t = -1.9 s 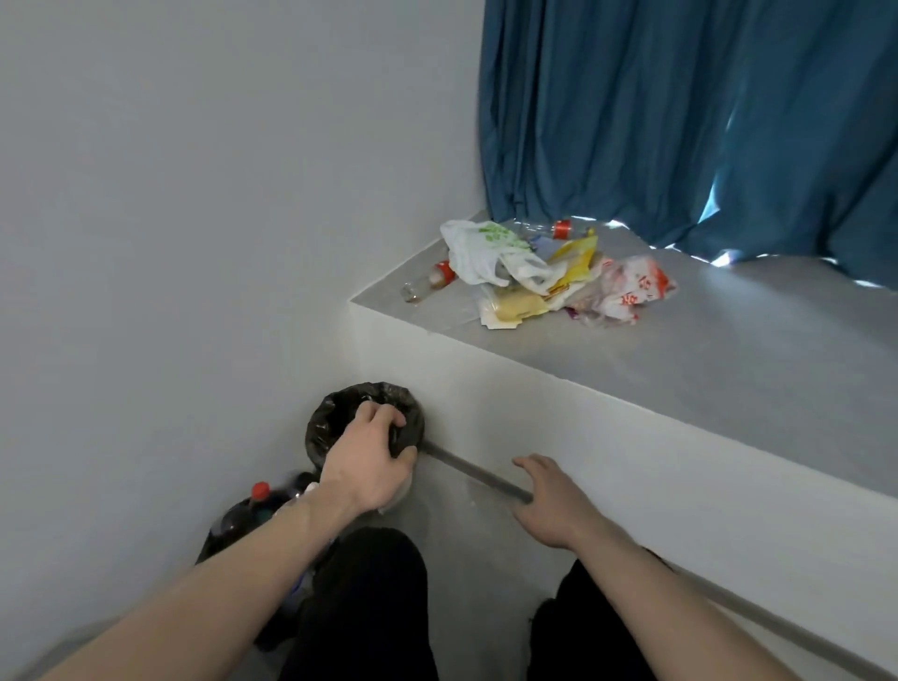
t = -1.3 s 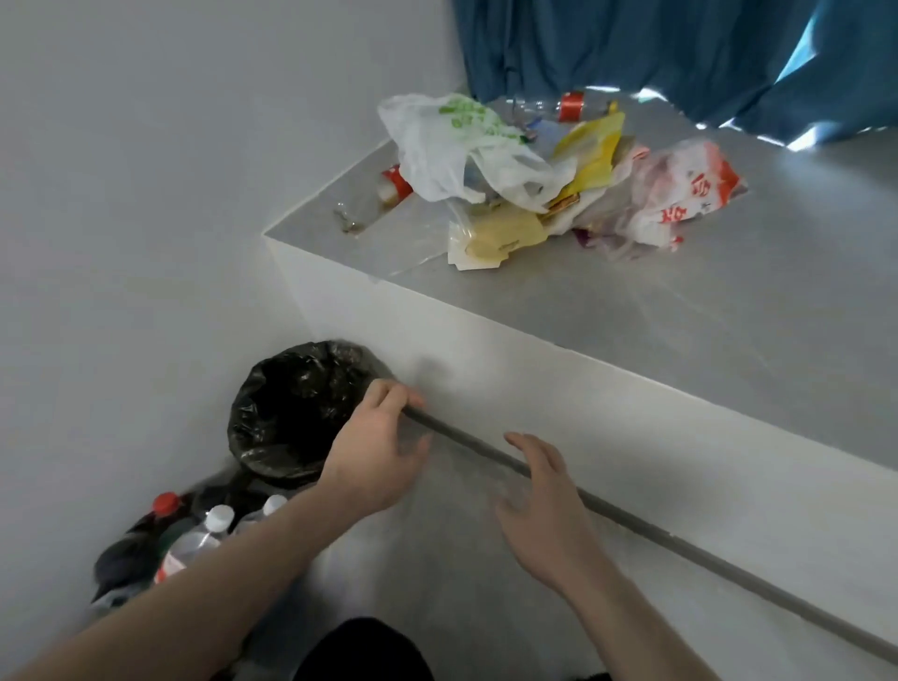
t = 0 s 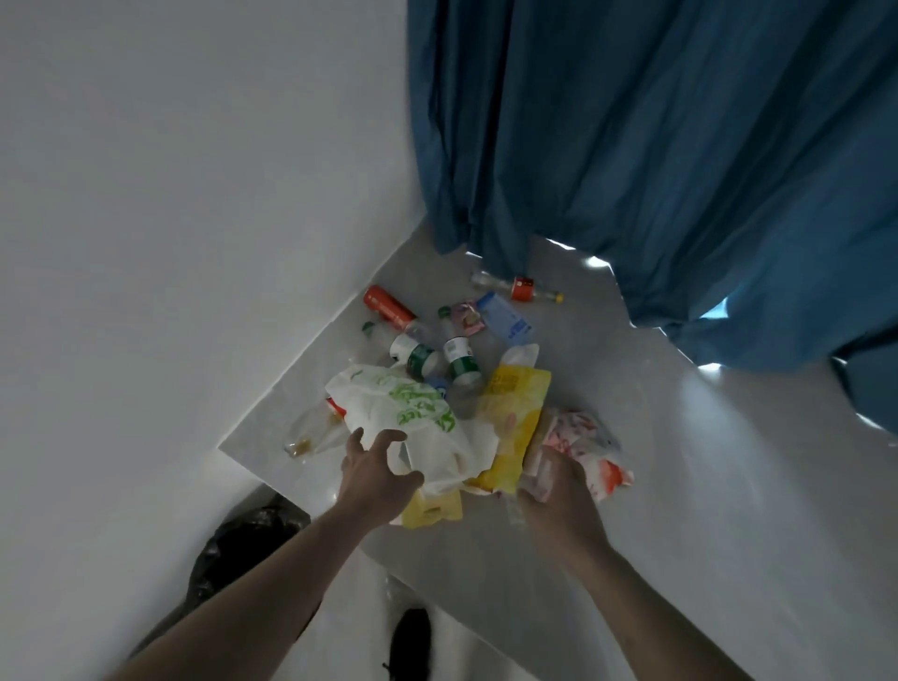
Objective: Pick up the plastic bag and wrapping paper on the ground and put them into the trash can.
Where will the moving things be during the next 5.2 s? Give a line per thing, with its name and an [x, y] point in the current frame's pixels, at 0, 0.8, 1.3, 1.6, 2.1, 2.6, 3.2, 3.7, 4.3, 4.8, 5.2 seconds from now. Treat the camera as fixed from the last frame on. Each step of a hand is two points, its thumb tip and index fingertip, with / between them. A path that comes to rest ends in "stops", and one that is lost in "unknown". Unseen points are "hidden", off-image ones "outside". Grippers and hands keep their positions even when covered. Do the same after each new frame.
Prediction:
white plastic bag with green print: [410, 421] [449, 430] [511, 479] [477, 519] outside outside outside outside [253, 600] [236, 581] [259, 625]
large yellow snack pouch: [511, 421] [549, 435] [731, 491] [855, 530] outside outside outside outside [254, 620] [217, 578] [234, 569]
left hand: [418, 480]/[407, 439] [468, 471]/[465, 446] [561, 566]/[559, 521] [526, 634]/[543, 577] outside outside outside outside [197, 641]/[226, 617] [161, 629]/[187, 610] [147, 638]/[171, 617]
right hand: [507, 487]/[529, 454] [567, 439]/[565, 446] [788, 506]/[782, 510] outside outside outside outside outside [266, 623]/[246, 627] [203, 581]/[202, 569] [252, 597]/[278, 565]

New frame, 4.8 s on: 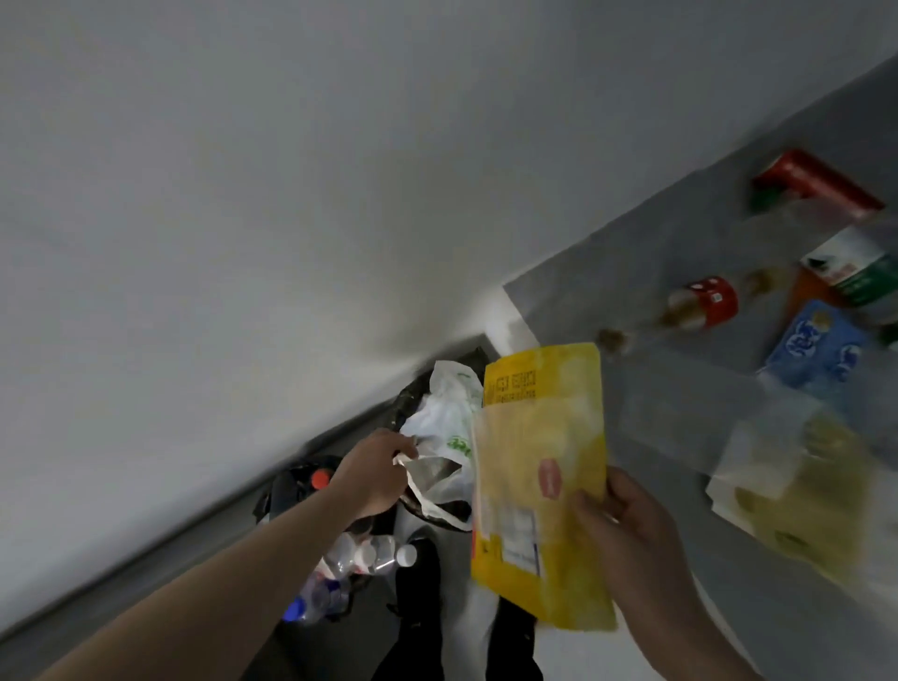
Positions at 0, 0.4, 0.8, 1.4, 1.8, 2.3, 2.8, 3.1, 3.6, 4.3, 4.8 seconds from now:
white plastic bag with green print: [442, 438] [450, 494] stops
large yellow snack pouch: [542, 484] [460, 434] [465, 424] [463, 440] stops
left hand: [393, 467]/[418, 458] [378, 467]/[402, 457] [436, 462]/[455, 422] [436, 472]/[450, 446] [430, 472]/[444, 445] [452, 657]/[492, 517] outside unknown
right hand: [547, 491]/[554, 476] [492, 486]/[517, 459] [476, 470]/[476, 416] [468, 482]/[462, 463] [469, 481]/[470, 461] outside/[743, 658] outside unknown

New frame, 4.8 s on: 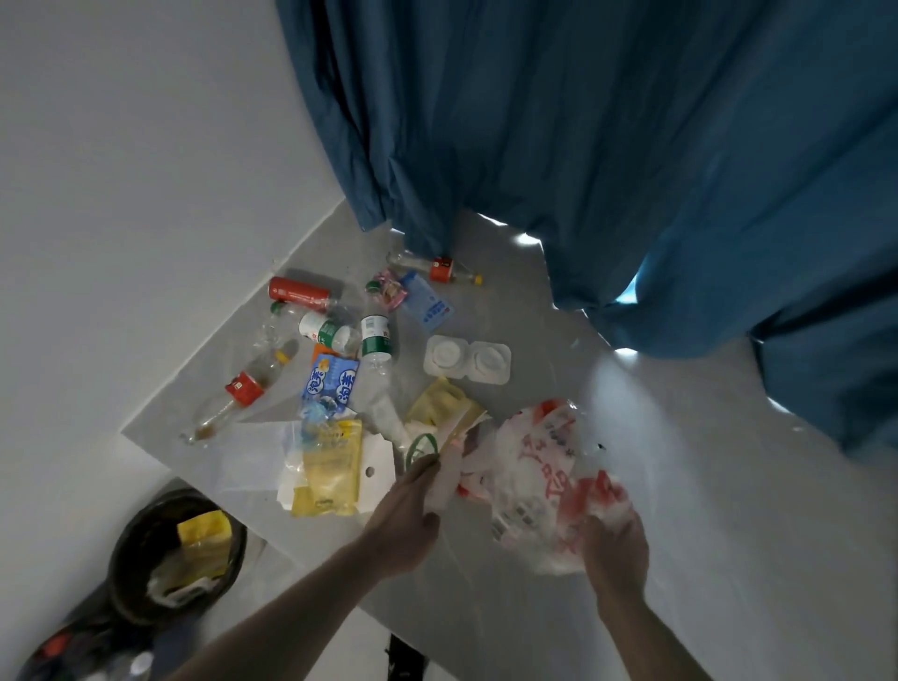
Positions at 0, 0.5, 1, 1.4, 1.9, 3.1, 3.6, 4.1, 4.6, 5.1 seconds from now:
clear plastic bag with red print: [547, 486] [663, 615] outside outside outside outside [56, 602] [87, 579] [132, 562] [172, 567]
clear wrapper with green handle: [439, 461] [488, 549] outside outside outside outside [94, 572] [125, 580] hidden hidden
left hand: [426, 514]/[431, 456] [486, 677]/[488, 573] outside outside outside outside [48, 611]/[77, 575] [66, 598]/[101, 577] [53, 597]/[83, 569] [73, 595]/[100, 571]
right hand: [585, 504]/[592, 503] outside/[729, 666] outside outside outside outside/[76, 581] [51, 592]/[117, 545] [81, 557]/[128, 523] [130, 587]/[141, 546] [179, 579]/[192, 540]

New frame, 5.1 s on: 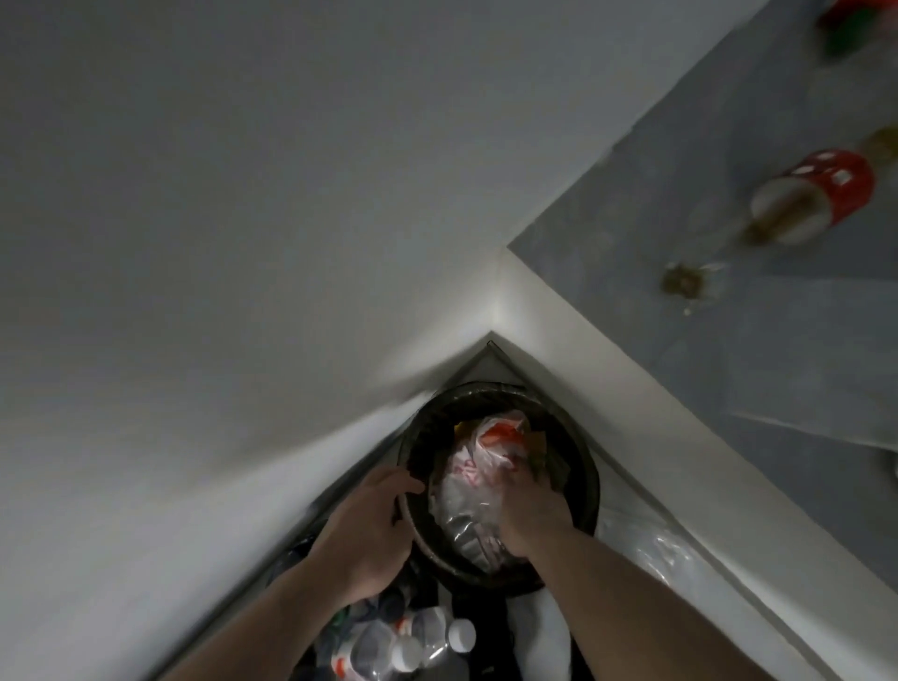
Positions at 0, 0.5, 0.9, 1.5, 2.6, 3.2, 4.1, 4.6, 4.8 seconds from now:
clear plastic bag with red print: [480, 487] [502, 495] stops
left hand: [399, 512]/[427, 480] outside unknown
right hand: [498, 512]/[503, 454] outside/[755, 628] unknown

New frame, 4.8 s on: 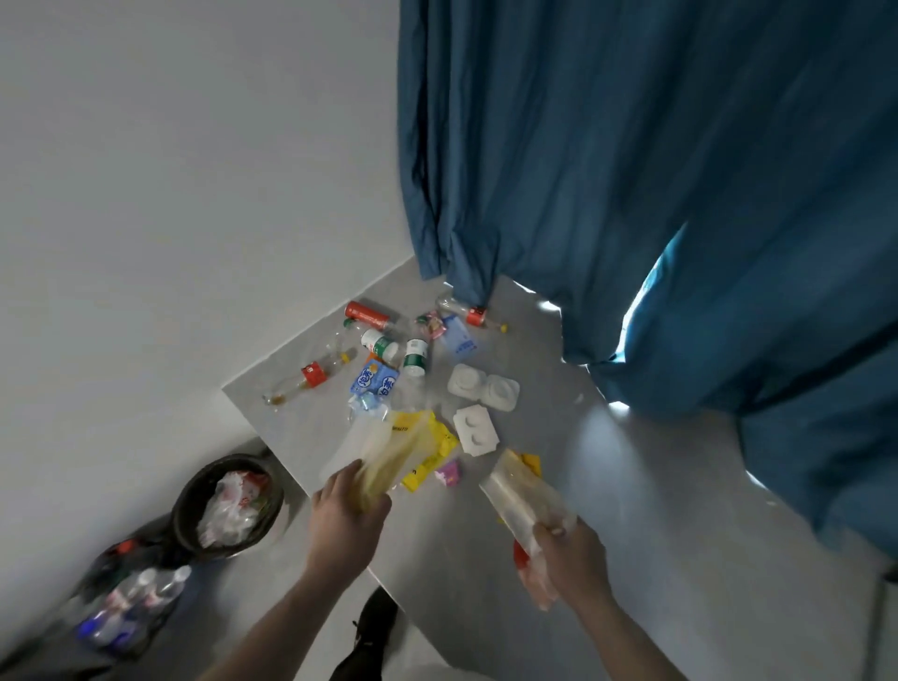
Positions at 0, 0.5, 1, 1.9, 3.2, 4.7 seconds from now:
pale yellow and clear wrapper: [389, 456] [341, 562] outside outside [123, 478] [238, 503]
clear wrappers with red and orange ends: [528, 513] [528, 584] [349, 652] [166, 565] [190, 476] hidden
left hand: [384, 498]/[363, 469] [346, 637]/[312, 584] outside outside [106, 501]/[103, 480] [216, 536]/[232, 498]
right hand: [541, 527]/[545, 535] [552, 597]/[550, 583] [384, 656]/[381, 650] [192, 577]/[207, 569] [201, 485]/[206, 476] [271, 525]/[272, 504]

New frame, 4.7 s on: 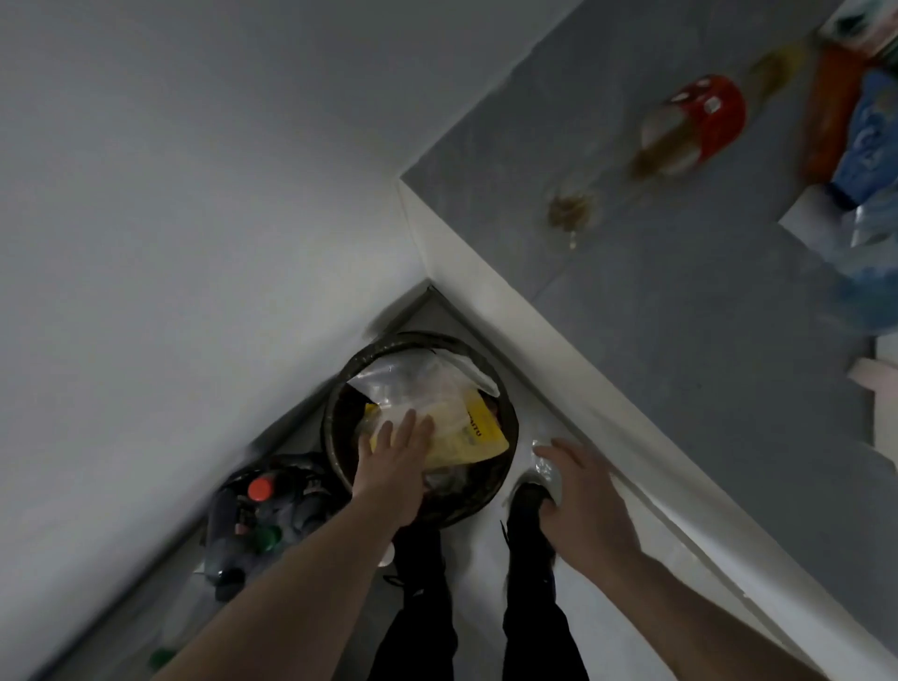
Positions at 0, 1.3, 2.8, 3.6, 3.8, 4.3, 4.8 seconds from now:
pale yellow and clear wrapper: [435, 418] [462, 507] [462, 507] hidden hidden hidden hidden
blue printed wrapper: [870, 147] [870, 147] [870, 147] [870, 147] [887, 165] [876, 186] [888, 199]

